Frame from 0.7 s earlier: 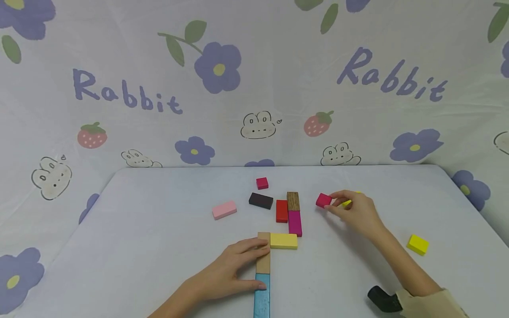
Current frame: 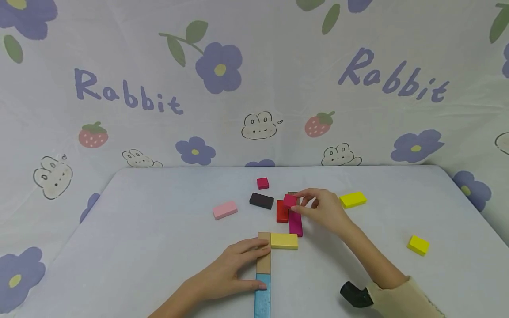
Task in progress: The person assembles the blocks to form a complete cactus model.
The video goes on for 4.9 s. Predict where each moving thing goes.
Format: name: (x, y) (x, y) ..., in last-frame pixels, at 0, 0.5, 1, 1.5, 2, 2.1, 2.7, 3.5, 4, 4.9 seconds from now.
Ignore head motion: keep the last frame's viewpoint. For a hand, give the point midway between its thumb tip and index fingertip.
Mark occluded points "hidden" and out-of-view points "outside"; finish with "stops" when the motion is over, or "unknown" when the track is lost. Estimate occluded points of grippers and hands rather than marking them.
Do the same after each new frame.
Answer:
small crimson square block: (290, 201) (273, 212) (267, 221) (266, 224) stops
red rectangular block: (282, 211) (282, 211) (282, 211) (282, 211) (282, 211) (282, 211) (282, 211) (282, 211) (277, 205) (247, 206)
dark brown rectangular block: (262, 201) (262, 201) (262, 201) (262, 201) (262, 201) (262, 201) (262, 201) (262, 201) (260, 200) (230, 198)
right hand: (295, 198) (279, 208) (274, 217) (274, 218) (273, 220) (273, 220) (272, 220) (283, 206) (278, 201) (251, 202)

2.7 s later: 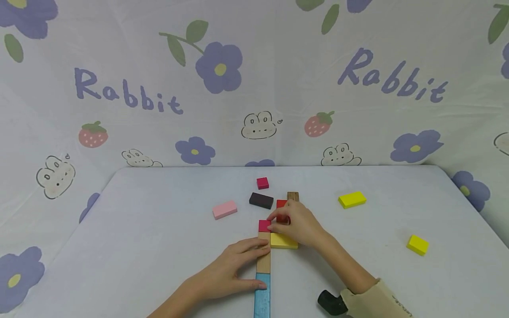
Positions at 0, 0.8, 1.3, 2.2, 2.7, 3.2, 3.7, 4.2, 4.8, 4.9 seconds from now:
red rectangular block: (282, 210) (282, 210) (277, 204) (247, 206) stops
dark brown rectangular block: (261, 201) (261, 201) (260, 200) (230, 198) stops
right hand: (272, 220) (282, 206) (278, 201) (251, 202) (275, 190) (324, 183) (346, 189) (348, 195) (343, 197) (343, 197)

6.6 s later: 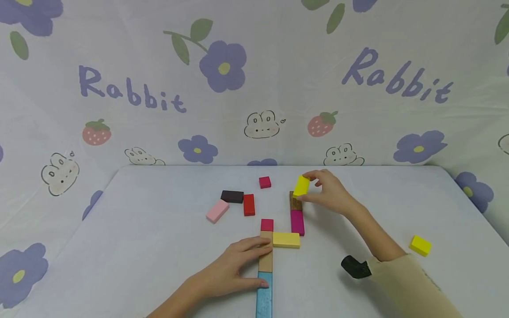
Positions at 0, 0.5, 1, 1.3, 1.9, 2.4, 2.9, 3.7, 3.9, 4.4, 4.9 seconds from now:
bright yellow rectangular block: (301, 187) (284, 191) (272, 197) (270, 202) (268, 206) stops
right hand: (301, 185) (286, 189) (274, 194) (272, 198) (271, 199) (271, 201) (271, 202) (270, 201) (268, 198) (258, 199) (253, 201)

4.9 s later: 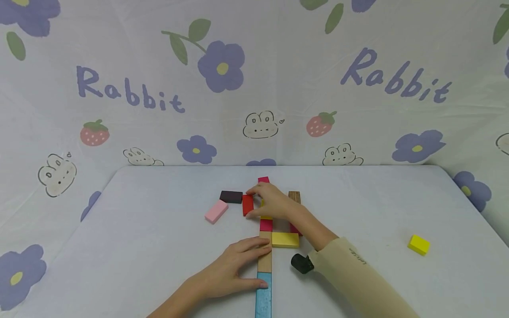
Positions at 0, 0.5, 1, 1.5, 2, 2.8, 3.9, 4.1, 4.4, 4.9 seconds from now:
red rectangular block: (248, 205) (250, 202) (260, 193) (264, 189) (259, 185) (263, 185) (267, 190) stops
right hand: (252, 201) (254, 198) (263, 191) (267, 187) (262, 185) (266, 184) (270, 186) stops

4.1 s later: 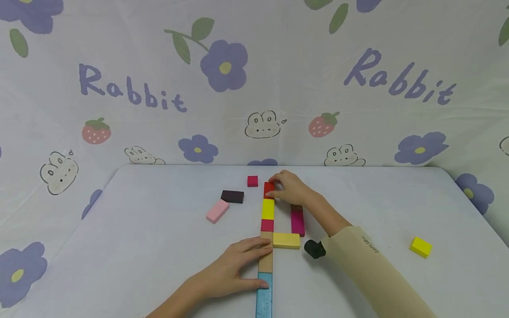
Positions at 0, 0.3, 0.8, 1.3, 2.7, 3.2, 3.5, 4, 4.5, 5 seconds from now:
right hand: (272, 186) (271, 186) (271, 185) (282, 181) (378, 202) (406, 224) (409, 235) (409, 239) (410, 240) (410, 235)

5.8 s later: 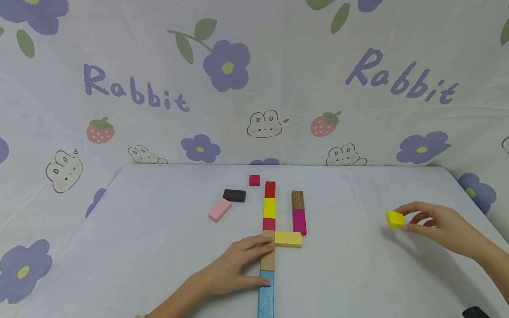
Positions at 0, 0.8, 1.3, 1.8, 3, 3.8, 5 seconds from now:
small yellow square block: (395, 219) (363, 200) (342, 190) (323, 184) (287, 180) (275, 175) (270, 176)
right hand: (389, 214) (358, 197) (340, 188) (322, 183) (290, 178) (279, 173) (275, 175)

